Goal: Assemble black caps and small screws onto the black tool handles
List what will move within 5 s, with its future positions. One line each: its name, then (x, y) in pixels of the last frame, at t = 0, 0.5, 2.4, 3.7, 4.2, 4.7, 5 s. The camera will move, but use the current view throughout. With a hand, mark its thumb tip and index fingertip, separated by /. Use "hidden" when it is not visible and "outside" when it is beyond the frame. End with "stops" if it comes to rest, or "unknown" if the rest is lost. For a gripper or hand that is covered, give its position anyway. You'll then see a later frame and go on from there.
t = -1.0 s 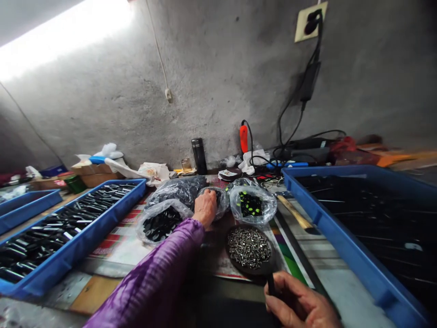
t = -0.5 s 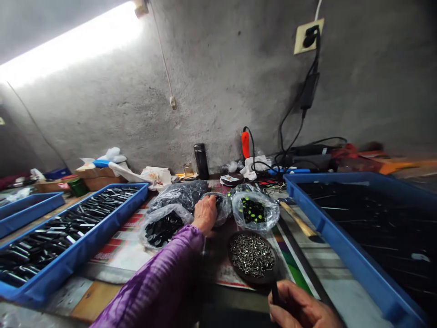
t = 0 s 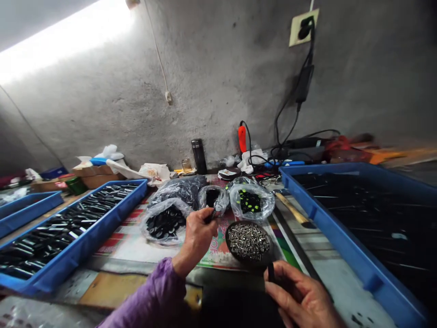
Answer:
black tool handle: (272, 275) (256, 302) outside outside outside outside outside
small black plastic cap: (210, 218) (214, 265) hidden outside outside outside outside
left hand: (219, 220)/(222, 221) (227, 282)/(224, 268) unknown
right hand: (262, 276)/(268, 289) (249, 312)/(249, 311) outside outside outside outside outside

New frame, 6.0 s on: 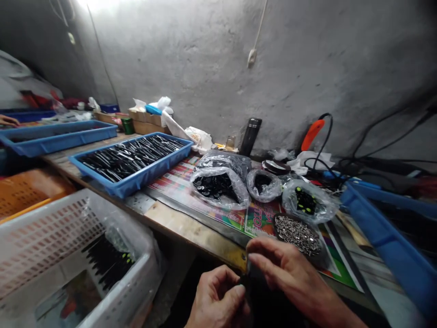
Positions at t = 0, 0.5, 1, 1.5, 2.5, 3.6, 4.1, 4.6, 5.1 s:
black tool handle: (242, 283) (217, 266) (210, 261) (222, 276) (266, 325) (264, 322) (261, 300) (263, 300) (267, 302)
black plastic lever piece: hidden hidden hidden (242, 244) (274, 313) (276, 297) (267, 282) (269, 282) (272, 285)
left hand: (248, 283)/(242, 293) (220, 262)/(218, 276) (214, 256)/(213, 272) (228, 270)/(225, 282) (279, 325)/outside (275, 314)/(259, 324) (268, 296)/(253, 306) (270, 295)/(255, 305) (278, 299)/(258, 306)
right hand: (248, 253)/(245, 259) (222, 196)/(222, 199) (228, 195)/(226, 195) (246, 244)/(245, 239) (273, 298)/(270, 306) (285, 288)/(278, 285) (319, 260)/(311, 253) (315, 257)/(304, 252) (308, 255)/(306, 257)

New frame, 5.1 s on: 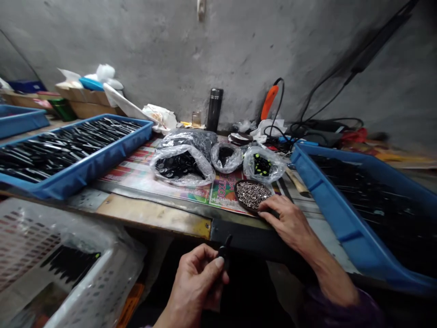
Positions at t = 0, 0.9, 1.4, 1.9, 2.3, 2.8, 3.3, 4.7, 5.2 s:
black tool handle: (223, 259) (219, 261) (218, 261) (222, 264) (222, 264) (229, 274) (226, 270) hidden hidden
black plastic lever piece: (227, 243) (224, 247) (225, 247) (229, 250) (228, 250) (230, 264) (235, 256) hidden hidden
left hand: (229, 254)/(218, 263) (226, 260)/(218, 269) (223, 264)/(223, 270) (230, 267)/(222, 280) (230, 264)/(221, 274) (233, 270)/(228, 281) (233, 269)/(226, 281) unknown
right hand: (261, 210)/(260, 212) (230, 260)/(226, 274) (225, 258)/(228, 271) (220, 259)/(226, 269) (223, 256)/(224, 262) (228, 252)/(227, 262) (223, 260)/(224, 263) (269, 191)/(263, 195) (260, 168)/(261, 169)

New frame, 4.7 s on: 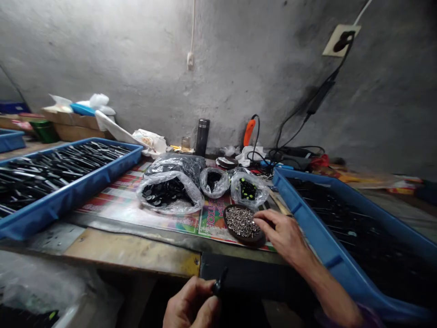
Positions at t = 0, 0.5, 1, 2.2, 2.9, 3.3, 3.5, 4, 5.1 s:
black tool handle: hidden hidden (212, 285) (220, 310) (218, 312) (217, 311) (217, 312) (217, 313) (212, 312)
black plastic lever piece: hidden hidden (217, 271) (224, 291) (222, 294) (222, 293) (224, 294) (225, 297) (217, 292)
right hand: (255, 218)/(251, 221) (246, 192)/(247, 193) (250, 193)/(249, 193) (222, 309)/(225, 309) (218, 311)/(224, 309) (219, 310)/(227, 302) (220, 310)/(229, 289) (225, 307)/(229, 291) (221, 320)/(219, 309)

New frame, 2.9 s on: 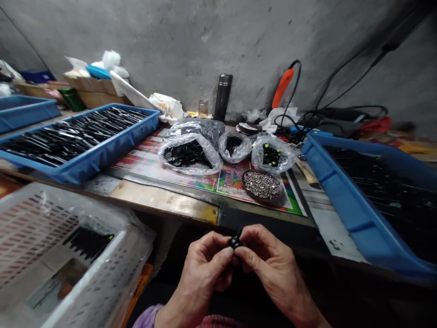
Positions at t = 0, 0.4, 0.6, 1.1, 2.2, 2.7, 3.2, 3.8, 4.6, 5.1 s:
black tool handle: (234, 246) (233, 246) (234, 247) (233, 247) (229, 245) (229, 245) (227, 244) (228, 244) (226, 243) (225, 241)
black plastic lever piece: (238, 235) (239, 235) (241, 235) (241, 238) (234, 233) (234, 232) (232, 232) (233, 233) (232, 231) (230, 230)
left hand: (238, 247)/(234, 248) (237, 247)/(233, 250) (237, 249)/(234, 252) (234, 250)/(234, 254) (235, 248)/(233, 250) (234, 248)/(233, 249) (233, 246)/(230, 248) (233, 246)/(231, 247) (229, 246)/(229, 247) (226, 244)/(226, 245)
right hand: (235, 245)/(240, 246) (235, 245)/(243, 242) (236, 246)/(245, 233) (240, 245)/(245, 235) (237, 251)/(236, 245) (234, 248)/(235, 246) (235, 249)/(235, 242) (229, 245)/(235, 220) (232, 234)/(238, 213) (229, 242)/(232, 243)

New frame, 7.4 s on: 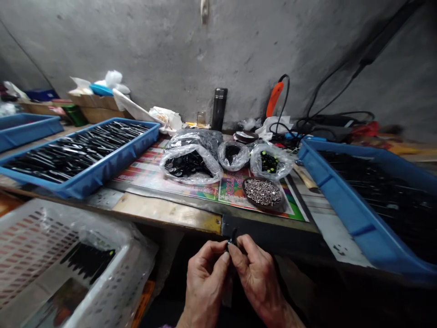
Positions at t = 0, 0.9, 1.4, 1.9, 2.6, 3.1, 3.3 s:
black tool handle: (230, 247) (232, 248) (235, 257) (243, 271) (223, 269) stops
black plastic lever piece: (234, 234) (236, 236) (238, 243) (243, 260) (219, 237) stops
left hand: (232, 253)/(232, 250) (236, 256)/(236, 253) (240, 264)/(232, 246) (249, 274)/(245, 280) (229, 263)/(221, 263) (231, 266)/(223, 267) (232, 266)/(224, 269)
right hand: (232, 244)/(235, 257) (234, 245)/(237, 261) (239, 246)/(238, 256) (242, 247)/(242, 258) (228, 287)/(230, 309) stops

